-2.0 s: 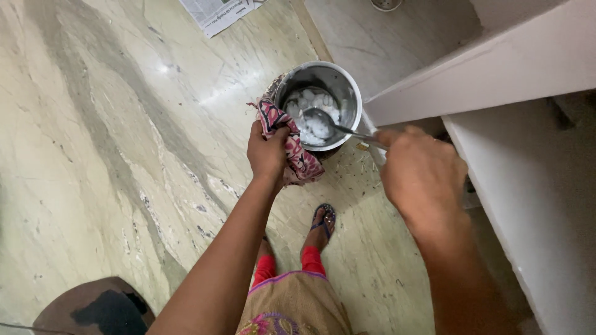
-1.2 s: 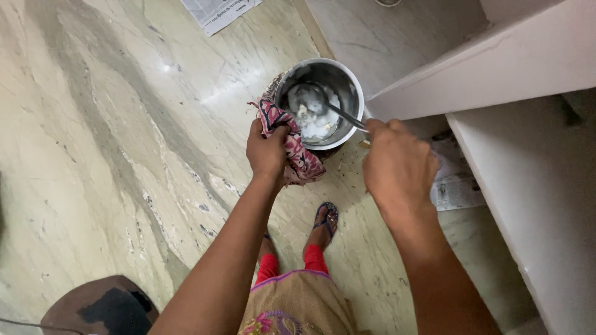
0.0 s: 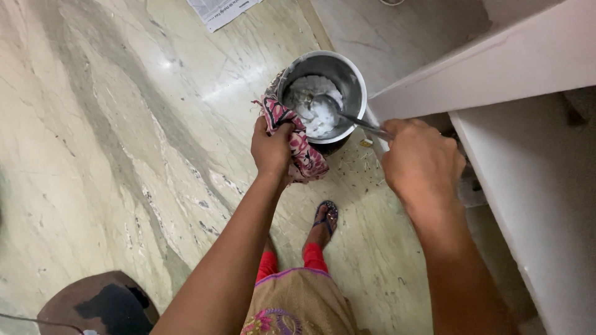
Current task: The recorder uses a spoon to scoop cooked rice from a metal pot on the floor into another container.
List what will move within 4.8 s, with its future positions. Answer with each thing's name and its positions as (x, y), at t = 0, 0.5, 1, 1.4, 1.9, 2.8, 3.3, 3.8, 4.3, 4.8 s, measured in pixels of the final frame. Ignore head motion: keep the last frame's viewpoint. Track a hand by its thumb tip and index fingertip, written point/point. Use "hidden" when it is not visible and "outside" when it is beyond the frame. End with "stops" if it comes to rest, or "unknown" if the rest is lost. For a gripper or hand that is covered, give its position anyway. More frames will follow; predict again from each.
long steel serving spoon: (357, 121) (355, 115) (355, 112) (346, 109) (342, 123) (345, 122) (343, 130) (342, 114) (341, 113) (334, 115)
right hand: (391, 147)/(383, 124) (396, 141)/(381, 123) (390, 133)/(380, 118) (385, 135)/(376, 122) (382, 139)/(377, 129) (382, 147)/(374, 129) (383, 151)/(373, 134) (379, 135)/(371, 124) (374, 139)/(370, 126) (365, 138)/(360, 131)

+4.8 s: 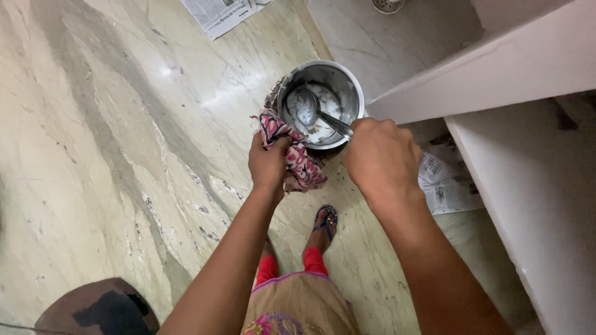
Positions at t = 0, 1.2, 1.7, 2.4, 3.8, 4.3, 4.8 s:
long steel serving spoon: (332, 122) (340, 124) (340, 131) (345, 147) (369, 200) stops
pink patterned cloth: (292, 154) (254, 239) (238, 244) (232, 250) (258, 245) (266, 248) (260, 245)
left hand: (287, 138)/(281, 132) (241, 246)/(241, 237) (227, 255)/(225, 246) (217, 260)/(214, 245) (250, 250)/(253, 233) (256, 253)/(257, 238) (248, 254)/(246, 237)
right hand: (363, 145)/(359, 138) (359, 142)/(362, 142) (351, 149)/(353, 155) (357, 171)/(356, 173) unknown

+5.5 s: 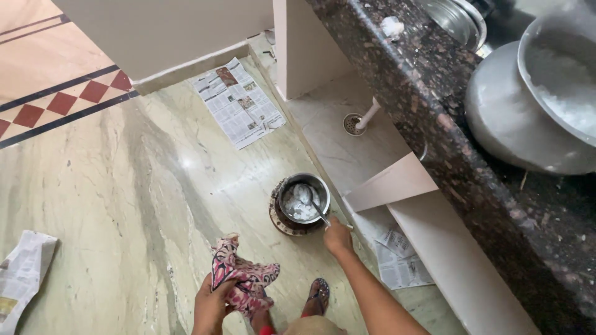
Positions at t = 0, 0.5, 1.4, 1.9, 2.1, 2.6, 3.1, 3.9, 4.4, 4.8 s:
pink patterned cloth: (241, 274) (247, 270) (257, 264) (258, 249) (256, 237) (244, 224) (242, 219) (244, 232) (257, 230) (245, 238)
left hand: (231, 282)/(229, 271) (237, 279)/(234, 269) (247, 273)/(245, 262) (250, 254)/(250, 244) (248, 241)/(250, 233) (238, 224)/(240, 217) (237, 223)/(240, 215) (240, 234)/(241, 226) (246, 236)/(247, 228) (240, 242)/(240, 235)
right hand: (328, 228)/(329, 222) (318, 219)/(321, 215) (324, 215)/(316, 208) (317, 211)/(310, 206) (317, 209)/(311, 204) (328, 207)/(322, 199) (328, 207)/(323, 202) (327, 212)/(328, 208) (325, 211)/(325, 207) (332, 211)/(330, 207)

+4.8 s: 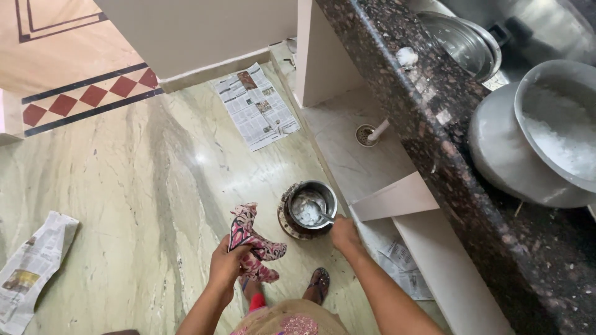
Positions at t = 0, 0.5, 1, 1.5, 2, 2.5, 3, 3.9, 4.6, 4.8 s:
pink patterned cloth: (252, 244) (252, 245) (258, 242) (254, 243) (251, 247) (252, 251) (254, 251) (252, 256) stops
left hand: (247, 248)/(248, 240) (247, 248)/(248, 240) (247, 248)/(248, 239) (247, 248)/(248, 239) (246, 251)/(247, 242) (245, 256)/(246, 247) (245, 257)/(247, 247) stops
right hand: (339, 225)/(337, 220) (343, 219)/(343, 218) (334, 220)/(335, 217) (340, 225)/(339, 221) (335, 228)/(336, 223) (338, 242)/(340, 239) (337, 237)/(332, 235) (336, 241)/(332, 240) (334, 224)/(339, 227) (334, 224)/(337, 222)

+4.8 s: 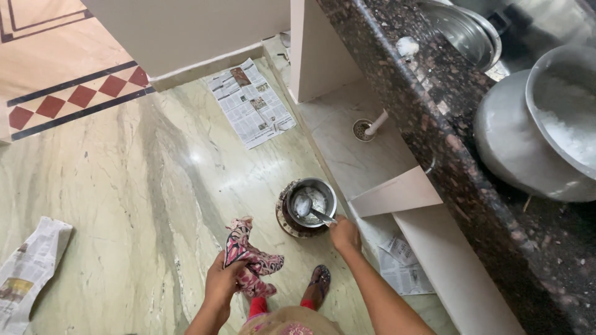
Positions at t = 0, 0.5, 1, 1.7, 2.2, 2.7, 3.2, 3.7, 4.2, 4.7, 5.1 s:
long steel serving spoon: (319, 215) (320, 208) (321, 204) (316, 203) (318, 208) (311, 209) (316, 198) (311, 208) (309, 205) (311, 205) (308, 214)
right hand: (331, 221)/(334, 219) (328, 219)/(333, 219) (328, 213)/(333, 216) (329, 215)/(327, 216) (333, 220)/(331, 218) (326, 220)/(324, 218) (327, 210)/(326, 210) (324, 216)/(321, 214) (321, 212)/(319, 212) (323, 215)/(320, 213) (322, 222)/(320, 221)

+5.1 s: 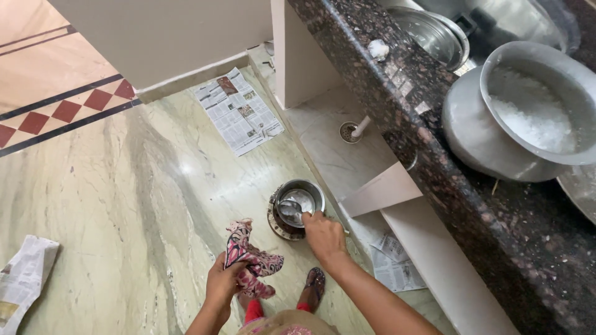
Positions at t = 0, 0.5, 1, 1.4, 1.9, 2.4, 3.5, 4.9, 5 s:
long steel serving spoon: (300, 214) (302, 212) (300, 209) (303, 212) (296, 212) (298, 211) (315, 218) (320, 217) (318, 214)
right hand: (314, 222)/(311, 220) (312, 223)/(310, 221) (311, 219)/(310, 219) (313, 219)/(312, 220) (305, 220)/(303, 221) (307, 223)/(306, 223) (325, 230)/(322, 227) (331, 219)/(332, 218) (332, 221)/(333, 220)

